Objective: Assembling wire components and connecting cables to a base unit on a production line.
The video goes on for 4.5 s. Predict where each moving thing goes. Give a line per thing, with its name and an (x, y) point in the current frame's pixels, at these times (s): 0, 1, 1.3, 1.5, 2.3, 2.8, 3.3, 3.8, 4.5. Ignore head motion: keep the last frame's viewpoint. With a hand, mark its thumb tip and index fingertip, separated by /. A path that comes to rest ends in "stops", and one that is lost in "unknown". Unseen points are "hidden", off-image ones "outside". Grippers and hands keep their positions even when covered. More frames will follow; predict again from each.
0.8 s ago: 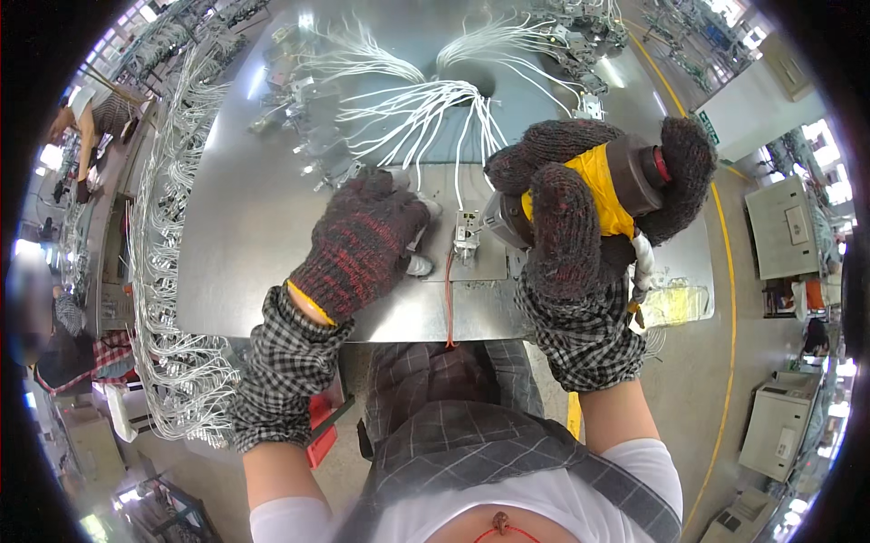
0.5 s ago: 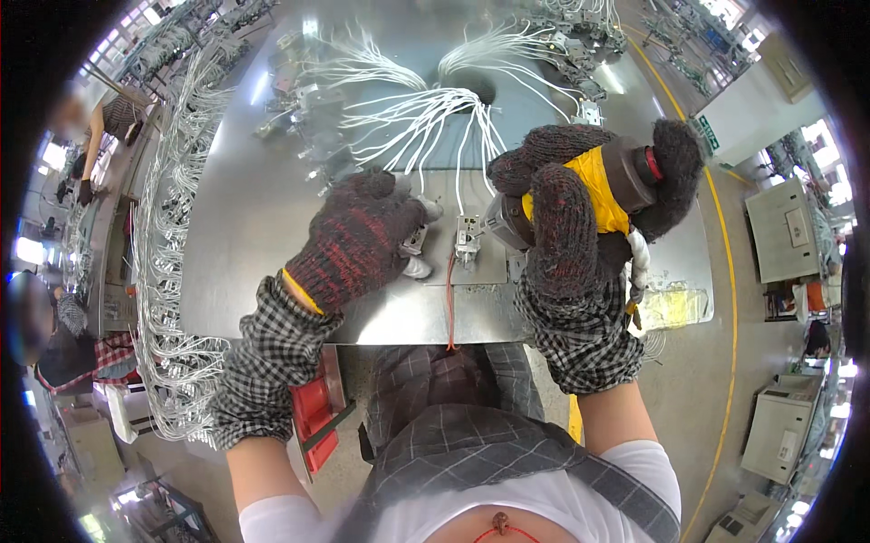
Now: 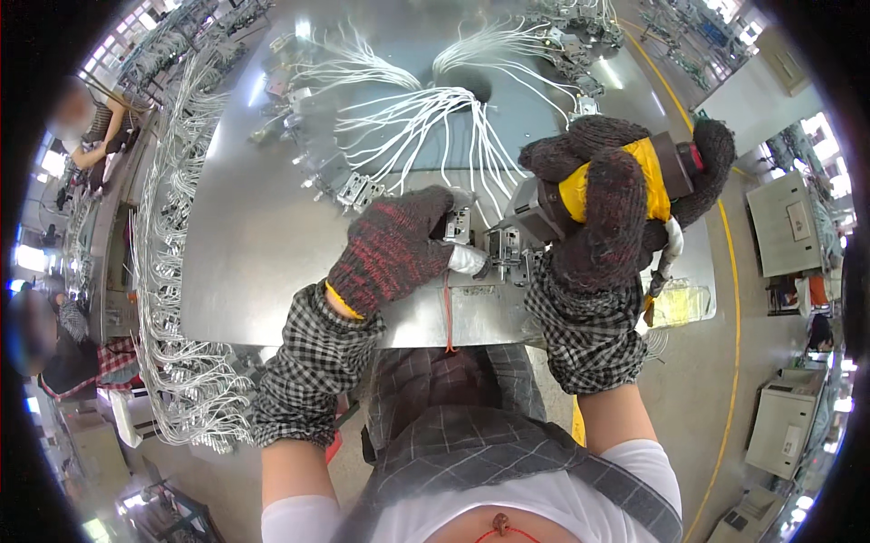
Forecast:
electric screwdriver with yellow tape: (598, 190) (588, 197) (578, 196) (587, 189) (621, 183) (593, 195) (616, 178) (602, 188) (598, 193)
metal switch with white wires: (370, 198) (370, 198) (417, 226) (425, 222) (464, 226) (476, 240) stops
metal switch with white wires: hidden hidden hidden hidden (375, 196) (406, 202) (441, 209) (472, 233) (477, 236)
left hand: (487, 265)/(452, 212) (411, 135)/(390, 100) (444, 255)/(438, 197) (453, 255)/(447, 193) (490, 265)/(470, 206) (458, 250)/(454, 164) (467, 250)/(460, 191) (490, 274)/(468, 219) (454, 281)/(459, 166)
right hand: (613, 159)/(716, 140) (612, 168)/(609, 125) (519, 178)/(643, 120) (548, 167)/(680, 113) (684, 156)/(717, 122) (543, 172)/(669, 110) (660, 157)/(697, 109) (608, 160)/(672, 122) (602, 162)/(657, 115)

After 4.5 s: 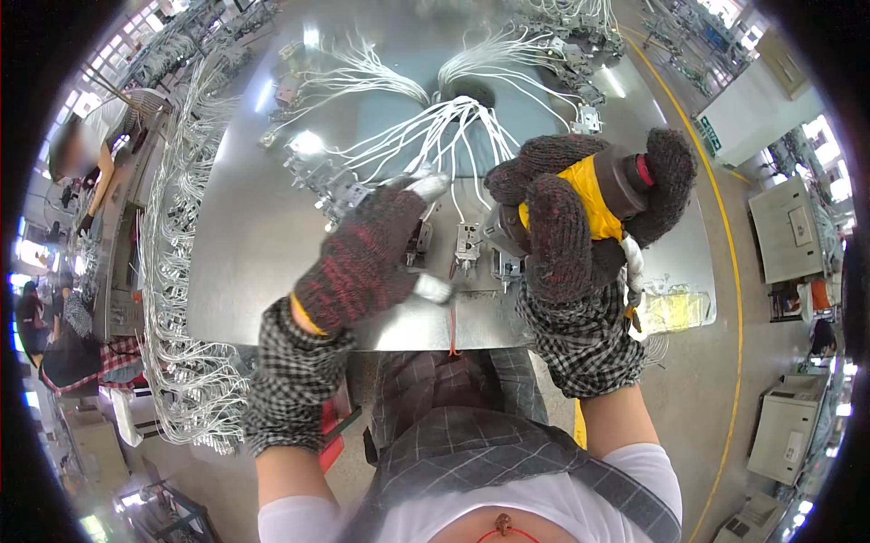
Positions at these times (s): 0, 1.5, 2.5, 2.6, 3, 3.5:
electric screwdriver with yellow tape: (576, 201) (578, 189) (576, 198) (557, 202) (558, 201) (571, 203)
metal switch with white wires: (419, 242) (491, 254) stops
metal switch with white wires: hidden (429, 248) (466, 244) stops
metal switch with white wires: hidden hidden (378, 226) (378, 226) (378, 226) (409, 220)
left hand: (447, 287)/(449, 179) (447, 283)/(438, 229) (479, 271)/(463, 217) (476, 274)/(457, 218) (356, 202)/(343, 148) (417, 233)/(415, 167)
right hand: (577, 172)/(633, 124) (583, 160)/(653, 117) (590, 171)/(653, 129) (545, 179)/(636, 127) (535, 177)/(602, 118) (548, 177)/(657, 130)

